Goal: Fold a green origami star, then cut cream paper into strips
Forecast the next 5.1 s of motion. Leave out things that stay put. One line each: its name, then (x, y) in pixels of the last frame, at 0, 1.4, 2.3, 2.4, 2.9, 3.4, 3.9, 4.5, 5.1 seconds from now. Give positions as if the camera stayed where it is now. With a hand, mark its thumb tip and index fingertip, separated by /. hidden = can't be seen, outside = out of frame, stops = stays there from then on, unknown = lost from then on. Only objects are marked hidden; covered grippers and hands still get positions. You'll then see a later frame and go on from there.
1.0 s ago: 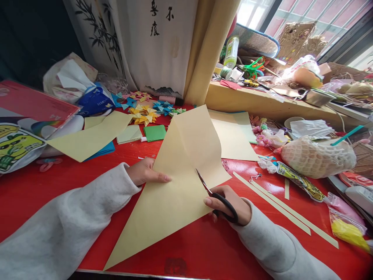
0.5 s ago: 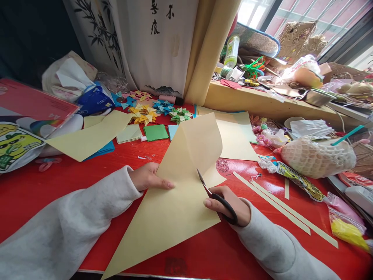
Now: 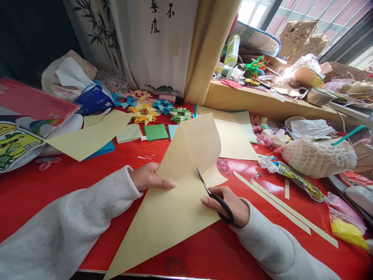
folded cream paper sheet: (172, 202) (172, 208) (173, 216) (173, 216) (172, 208) (174, 205) (174, 205) (174, 206) (174, 211)
wide cream paper strip: (205, 144) (206, 142) (218, 150) (218, 150) (215, 151) (213, 147) (212, 146) (209, 145) (209, 148)
left hand: (176, 187)/(182, 179) (176, 189)/(182, 179) (176, 197)/(185, 183) (176, 198)/(186, 184) (181, 169)/(183, 170) (181, 169)/(184, 168) (182, 171)/(182, 174) (182, 171)/(182, 173) (183, 173)/(181, 177)
right hand: (198, 205)/(218, 205) (211, 209)/(208, 216) (210, 207)/(204, 211) (208, 206)/(203, 210) (205, 202)/(205, 210) (201, 200)/(213, 210) (200, 200)/(205, 208) (198, 201)/(209, 209) (198, 201)/(215, 208)

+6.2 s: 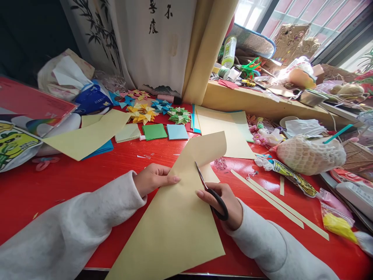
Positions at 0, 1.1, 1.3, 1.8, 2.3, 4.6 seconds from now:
black-handled scissors: (208, 191) (208, 189) (208, 188) (209, 187) (211, 186) (275, 205)
folded cream paper sheet: (174, 222) (174, 225) (175, 227) (178, 232) (178, 235) (132, 149)
wide cream paper strip: (209, 152) (211, 156) (211, 157) (211, 159) (210, 162) (108, 240)
left hand: (184, 178)/(182, 184) (185, 187)/(190, 189) (186, 188)/(191, 189) (188, 193)/(193, 196) (190, 197)/(195, 200) unknown
right hand: (195, 195)/(209, 203) (194, 192)/(206, 200) (195, 191)/(208, 200) (196, 188)/(202, 197) (198, 184)/(204, 196) outside/(117, 231)

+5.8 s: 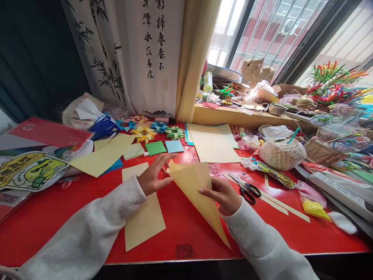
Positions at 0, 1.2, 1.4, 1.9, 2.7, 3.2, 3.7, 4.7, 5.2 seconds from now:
folded cream paper sheet: (197, 189) (186, 208) (187, 213) (192, 187) (187, 191) (186, 195) (190, 183) (195, 178) (195, 179)
left hand: (173, 178)/(178, 158) (181, 205)/(190, 192) (180, 199)/(189, 194) (172, 172)/(178, 179) (169, 183)/(165, 167) (168, 182)/(165, 173) (170, 169)/(166, 168) (172, 169)/(168, 166) (172, 169)/(168, 165)
right hand: (199, 191)/(195, 185) (207, 262)/(198, 234) (221, 261)/(204, 246) (215, 183)/(212, 185) (205, 189)/(209, 180) (205, 195)/(212, 188) (216, 174)/(216, 170) (223, 166)/(221, 168) (223, 166)/(220, 168)

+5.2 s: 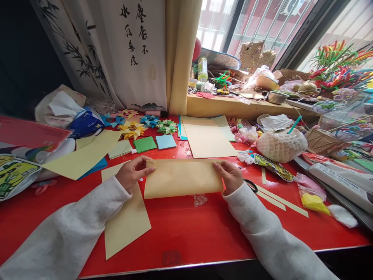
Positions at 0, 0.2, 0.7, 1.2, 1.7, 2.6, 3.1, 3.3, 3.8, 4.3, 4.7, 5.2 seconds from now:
left hand: (157, 168)/(154, 164) (157, 168)/(154, 164) (155, 166)/(153, 162) (155, 166)/(153, 165) (156, 166)/(152, 167) (155, 168)/(152, 169) (155, 167)/(150, 170) (154, 166)/(150, 170) (154, 165)/(150, 169) (153, 163)/(150, 167) stops

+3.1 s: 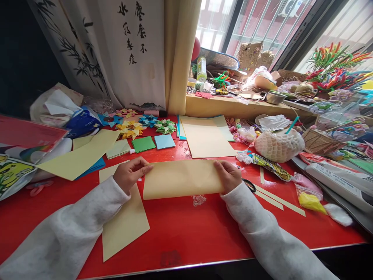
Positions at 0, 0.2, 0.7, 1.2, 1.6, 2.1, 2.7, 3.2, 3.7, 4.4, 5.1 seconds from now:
left hand: (154, 167)/(149, 170) (153, 166)/(148, 170) (153, 165)/(149, 169) (151, 163)/(148, 167) (151, 163)/(149, 166) (151, 162)/(148, 165) (151, 163)/(148, 163) (151, 163)/(149, 164) (151, 163)/(149, 162) (154, 165)/(151, 165) (154, 166)/(151, 165)

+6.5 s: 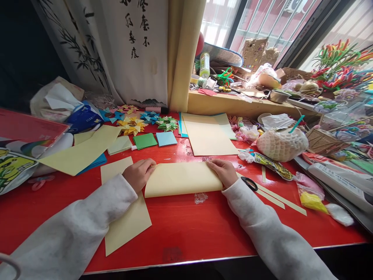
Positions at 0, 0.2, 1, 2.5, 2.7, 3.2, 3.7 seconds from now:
left hand: (154, 167)/(156, 167) (153, 170)/(161, 169) (157, 173)/(163, 171) (165, 196)/(164, 171) (165, 197)/(164, 172) (159, 199)/(163, 170) (211, 209)/(210, 190)
right hand: (208, 162)/(206, 165) (207, 163)/(206, 167) (197, 186)/(190, 172) (179, 236)/(174, 198) (193, 230)/(186, 197) (221, 210)/(213, 190) (225, 204)/(216, 187)

